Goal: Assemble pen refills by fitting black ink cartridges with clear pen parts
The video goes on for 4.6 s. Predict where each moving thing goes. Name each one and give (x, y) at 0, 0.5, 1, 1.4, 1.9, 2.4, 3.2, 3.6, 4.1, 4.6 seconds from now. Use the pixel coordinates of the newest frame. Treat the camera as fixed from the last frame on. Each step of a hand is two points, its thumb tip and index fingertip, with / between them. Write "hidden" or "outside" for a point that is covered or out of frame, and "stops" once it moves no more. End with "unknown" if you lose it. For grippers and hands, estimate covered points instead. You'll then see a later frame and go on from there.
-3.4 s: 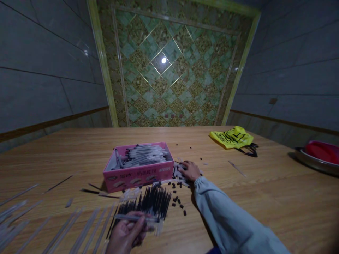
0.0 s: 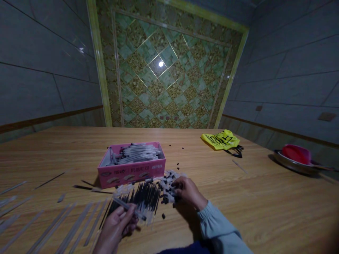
clear pen with black refill: (130, 209) (129, 209) (129, 208) (132, 210) (140, 210) (142, 211) (147, 212) (147, 215) (146, 220) (148, 208)
clear pen cap: hidden hidden hidden hidden (164, 195) (163, 197) (161, 202) (158, 206) (158, 211) (161, 205)
left hand: (137, 207)/(135, 208) (135, 206)/(135, 208) (137, 207)/(136, 209) (135, 206)/(137, 207) (140, 210)/(144, 209) unknown
right hand: (178, 192)/(173, 185) (179, 189)/(177, 188) (174, 199)/(171, 195) (169, 196)/(165, 188) (164, 197)/(162, 193) (168, 193)/(163, 193) (162, 203)/(159, 203) (162, 203)/(159, 210) (161, 203)/(170, 215) (162, 198)/(167, 211)

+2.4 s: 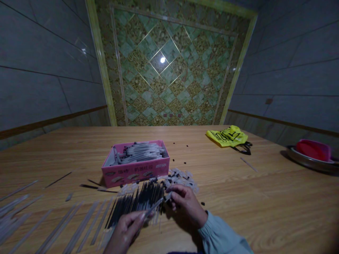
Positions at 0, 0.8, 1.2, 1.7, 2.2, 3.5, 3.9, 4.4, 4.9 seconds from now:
clear pen with black refill: (147, 211) (152, 213) (151, 216) (150, 220) (153, 209) hidden hidden hidden hidden
clear pen barrel: hidden hidden hidden hidden hidden (118, 201) (122, 206) (124, 208) (124, 205)
clear pen cap: (167, 197) (165, 203) (163, 206) (162, 212) (166, 205) hidden hidden hidden hidden
right hand: (172, 193)/(168, 193) (167, 204)/(164, 204) (166, 204)/(164, 211) (165, 204)/(175, 215) (166, 198)/(172, 211) (157, 191)/(153, 189) (160, 217)/(156, 220) (156, 220)/(154, 224) (159, 220)/(153, 218)

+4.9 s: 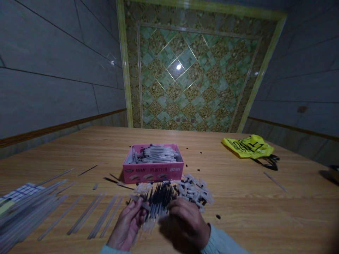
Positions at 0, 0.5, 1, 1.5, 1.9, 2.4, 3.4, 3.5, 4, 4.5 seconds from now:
clear pen barrel: (140, 202) (140, 202) (141, 204) (137, 198) (138, 200) (141, 202) (146, 207) stops
black ink refill: (165, 207) (159, 215) (162, 212) hidden hidden hidden hidden hidden hidden hidden
left hand: (144, 203)/(142, 199) (143, 203)/(142, 199) (146, 205)/(142, 203) (136, 202)/(137, 198) (138, 202)/(139, 199) (143, 202)/(141, 202) (152, 203)/(149, 209) (153, 203)/(149, 210) (157, 208)/(152, 212) (155, 205)/(150, 211)
right hand: (173, 223)/(169, 220) (181, 233)/(179, 235) (187, 223)/(188, 224) (183, 197)/(181, 192) (183, 201)/(182, 203) (177, 200)/(176, 199) (166, 214)/(168, 214) (166, 214)/(168, 214) (168, 210)/(170, 218) (168, 209)/(169, 224)

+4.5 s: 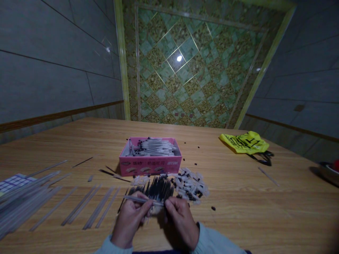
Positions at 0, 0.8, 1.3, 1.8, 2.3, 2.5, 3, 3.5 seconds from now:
clear pen barrel: (144, 202) (145, 201) (142, 197) (152, 196) (157, 202) (157, 203) stops
clear pen cap: hidden hidden hidden (178, 183) (173, 190) (171, 193) (169, 198) (168, 202)
left hand: (152, 198)/(147, 203) (152, 198)/(147, 203) (145, 194)/(149, 191) (152, 199)/(154, 194) (155, 204)/(159, 200) (156, 204)/(160, 202) (155, 205)/(156, 217) (153, 206)/(156, 208)
right hand: (165, 202)/(166, 216) (163, 206)/(164, 216) (188, 190)/(184, 189) (182, 186)/(180, 184) (177, 189)/(174, 187) (175, 190)/(172, 189) (172, 198)/(167, 199) (172, 196)/(176, 207)

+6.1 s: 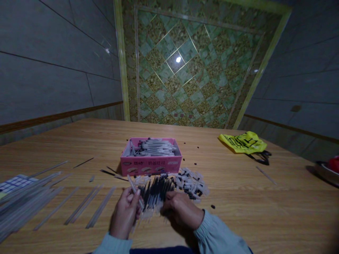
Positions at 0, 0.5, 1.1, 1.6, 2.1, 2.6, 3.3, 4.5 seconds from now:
clear pen barrel: (136, 193) (137, 194) (140, 195) (143, 197) (139, 193) (139, 194) (141, 196) (144, 200)
black ink refill: hidden (163, 199) (157, 207) (158, 201) hidden hidden hidden hidden
left hand: (142, 190)/(140, 193) (141, 193)/(139, 191) (140, 196)/(141, 192) (143, 197)/(143, 195) (138, 196)/(138, 191) (139, 197)/(139, 192) (148, 196)/(143, 195) (153, 196)/(146, 202)
right hand: (170, 214)/(163, 215) (173, 204)/(168, 200) (172, 219)/(170, 220) (171, 204)/(167, 199) (186, 192)/(183, 195) (183, 197)/(180, 196) (166, 202)/(167, 199) (167, 203)/(165, 205)

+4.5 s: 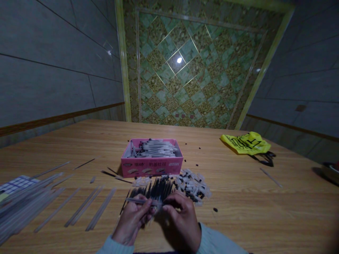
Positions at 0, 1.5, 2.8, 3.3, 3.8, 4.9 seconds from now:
clear pen barrel: (145, 202) (145, 202) hidden hidden (156, 202) (156, 206)
clear pen cap: hidden hidden hidden (178, 188) (172, 193) (169, 201)
right hand: (168, 206)/(166, 208) (163, 207)/(165, 209) (186, 190)/(183, 187) (180, 185)/(177, 184) (175, 190)/(173, 191) (173, 194)/(177, 206)

